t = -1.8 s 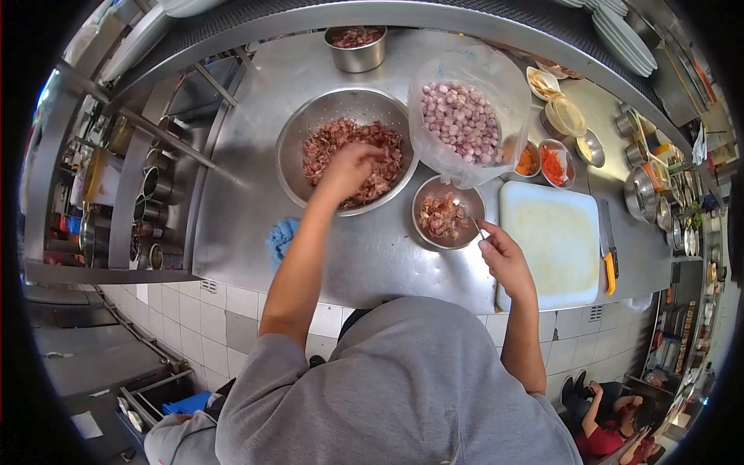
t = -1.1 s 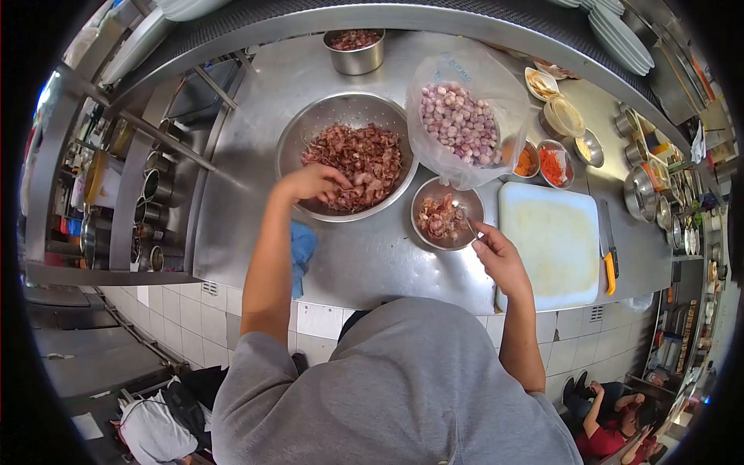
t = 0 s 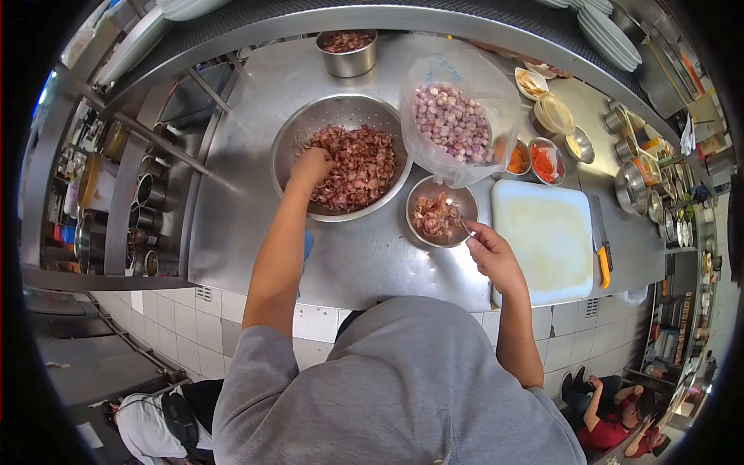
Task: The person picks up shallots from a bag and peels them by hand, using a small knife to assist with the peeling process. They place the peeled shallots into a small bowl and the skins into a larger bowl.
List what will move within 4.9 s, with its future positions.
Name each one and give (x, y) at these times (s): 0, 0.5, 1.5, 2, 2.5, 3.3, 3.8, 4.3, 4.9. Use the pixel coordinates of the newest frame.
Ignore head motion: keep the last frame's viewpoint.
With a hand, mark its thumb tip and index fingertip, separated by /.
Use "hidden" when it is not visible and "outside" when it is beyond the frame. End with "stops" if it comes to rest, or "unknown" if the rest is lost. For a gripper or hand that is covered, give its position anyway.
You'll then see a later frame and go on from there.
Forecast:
small paring knife: (467, 229) (478, 238) (482, 245) (482, 219) (476, 240) (464, 219) (461, 223) (461, 234) (477, 237)
small shallot: hidden (332, 158) (472, 230) (476, 226) (454, 216) (453, 220) (451, 215) (453, 222) (447, 214)
left hand: (331, 168)/(328, 159) (334, 167)/(332, 161) (464, 238)/(468, 223) (474, 234)/(475, 220) (455, 223)/(454, 207) (445, 214)/(442, 204) (443, 213)/(441, 206) (449, 228)/(444, 218) (448, 219)/(448, 205)
right hand: (468, 240)/(464, 225) (480, 251)/(476, 234) (486, 262)/(479, 229) (485, 235)/(485, 221) (472, 225)/(465, 224) (469, 227)/(454, 211) (471, 231)/(460, 213) (471, 247)/(460, 222) (473, 220)/(464, 216)

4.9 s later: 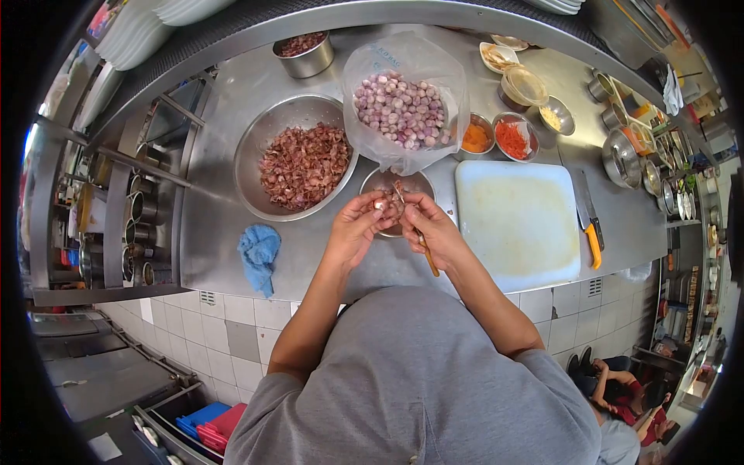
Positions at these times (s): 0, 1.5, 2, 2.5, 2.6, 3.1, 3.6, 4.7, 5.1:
small paring knife: (414, 226) (391, 207) (407, 214) (391, 208) (396, 207) (393, 207) (399, 206) (399, 206) (393, 206)
right hand: (407, 208)/(399, 205) (395, 220)/(391, 194) (404, 210)/(396, 193) (395, 218)/(388, 194) stops

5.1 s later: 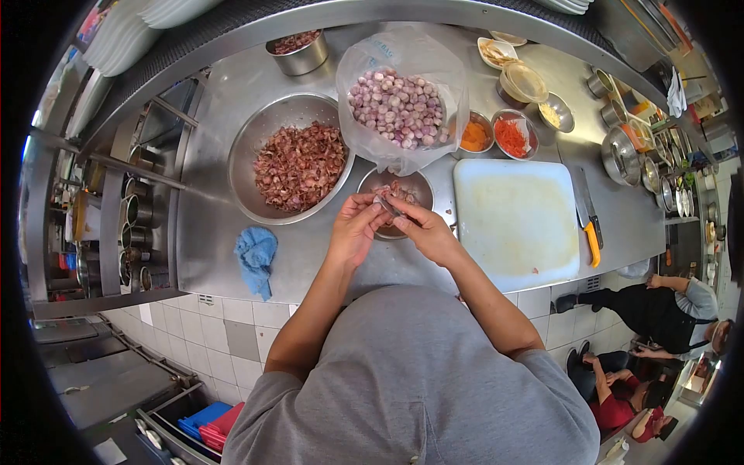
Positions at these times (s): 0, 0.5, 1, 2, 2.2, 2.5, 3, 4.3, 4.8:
small shallot: (379, 201) (378, 197) (380, 201) (378, 201) (381, 204) (376, 200) (379, 205) (378, 204) (366, 182)
left hand: (374, 205)/(373, 197) (371, 201)/(371, 195) (375, 204)/(376, 197) (370, 202)/(369, 198) (376, 207)/(376, 201) (370, 203)/(375, 192) (372, 206)/(376, 198) (374, 210)/(375, 187) (365, 190)/(365, 173)

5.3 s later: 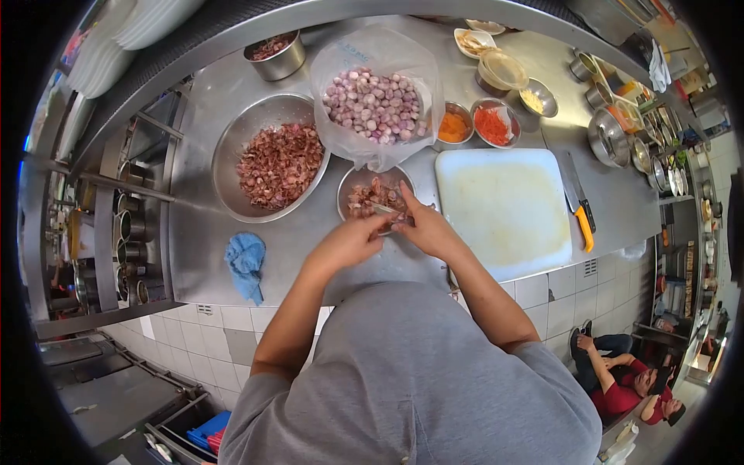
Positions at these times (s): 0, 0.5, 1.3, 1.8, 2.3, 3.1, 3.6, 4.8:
small paring knife: (389, 210) (409, 211) (377, 224) (383, 230) (364, 225) (363, 233) (367, 223) (384, 238)
small steel bowl of shallot skins: (375, 198) (373, 200) (373, 231) stops
small shallot: hidden hidden hidden (251, 175) (327, 209) (358, 224) (363, 224) (352, 221)
left hand: (380, 237)/(393, 216) (359, 226)/(355, 218) (246, 180)/(249, 175) (250, 169)/(253, 161) (321, 208)/(327, 197) (360, 236)/(361, 224) (364, 233)/(365, 223) (351, 227)/(357, 221)
right hand: (398, 228)/(406, 185) (403, 232)/(403, 204) (374, 235)/(370, 223) (379, 242)/(376, 243) (364, 237)/(364, 208) (368, 246)/(367, 223) (373, 231)/(370, 227) (378, 227)/(377, 218)

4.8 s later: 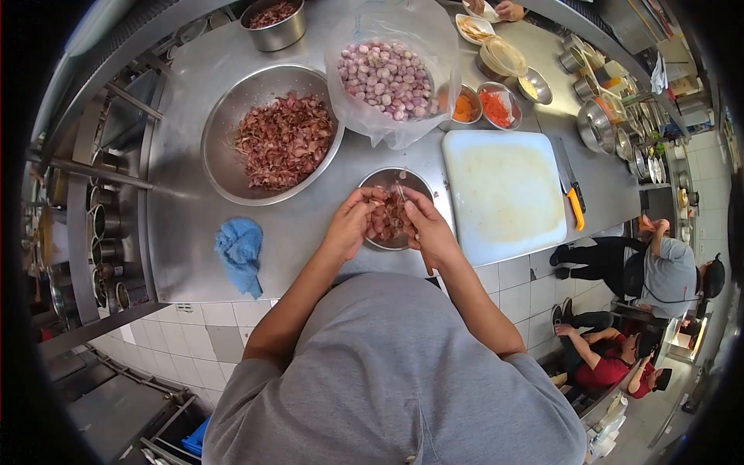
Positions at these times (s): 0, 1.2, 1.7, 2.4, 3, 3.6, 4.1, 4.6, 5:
small paring knife: (410, 215) (407, 224) (401, 212) (396, 212) (392, 216) (396, 209) (402, 208) (398, 208) (395, 208)
right hand: (406, 204)/(400, 195) (404, 210)/(396, 208) (402, 209)/(396, 207) (402, 219)/(389, 204) (400, 226)/(389, 206) (401, 217)/(392, 202) (405, 218)/(398, 199) (401, 221)/(393, 206) (403, 219)/(397, 198)

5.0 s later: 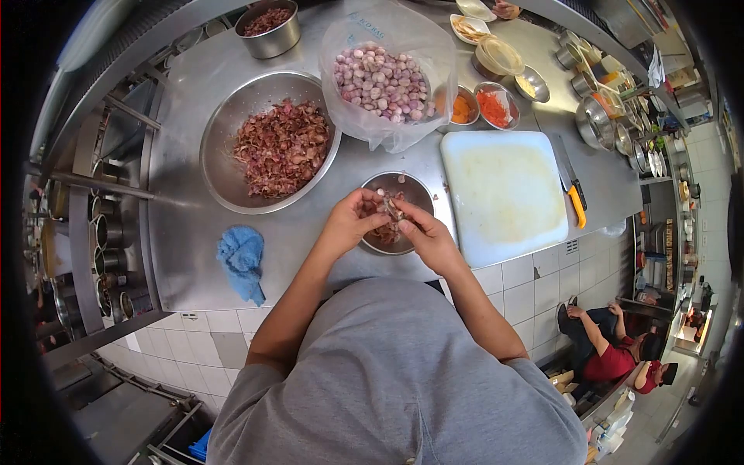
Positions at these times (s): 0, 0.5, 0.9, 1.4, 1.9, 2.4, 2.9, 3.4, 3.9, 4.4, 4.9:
small paring knife: (394, 213) (411, 204) (407, 207) (394, 218) (398, 218) (394, 219) (383, 222) (390, 216) (396, 210) (379, 221) (387, 213)
small shallot: (385, 208) (382, 208) (384, 206) (384, 209) (377, 202) (384, 212) (376, 211) (380, 209) (370, 212) (367, 207) (348, 210)
left hand: (383, 212)/(382, 198) (387, 222)/(378, 215) (391, 211)/(388, 200) (384, 217)/(383, 204) (372, 207)/(378, 192) (376, 218)/(384, 204) (372, 217)/(378, 202) (374, 215)/(381, 200) (368, 214)/(373, 204) (369, 225)/(371, 213) (340, 216)/(343, 205)
right hand: (402, 224)/(396, 203) (415, 216)/(412, 198) (413, 218)/(406, 198) (400, 231)/(391, 206) (406, 223)/(406, 193) (398, 229)/(391, 205) (390, 234)/(385, 205) (396, 228)/(389, 207) (400, 216)/(393, 197) (386, 235)/(378, 213) (389, 225)/(386, 199)

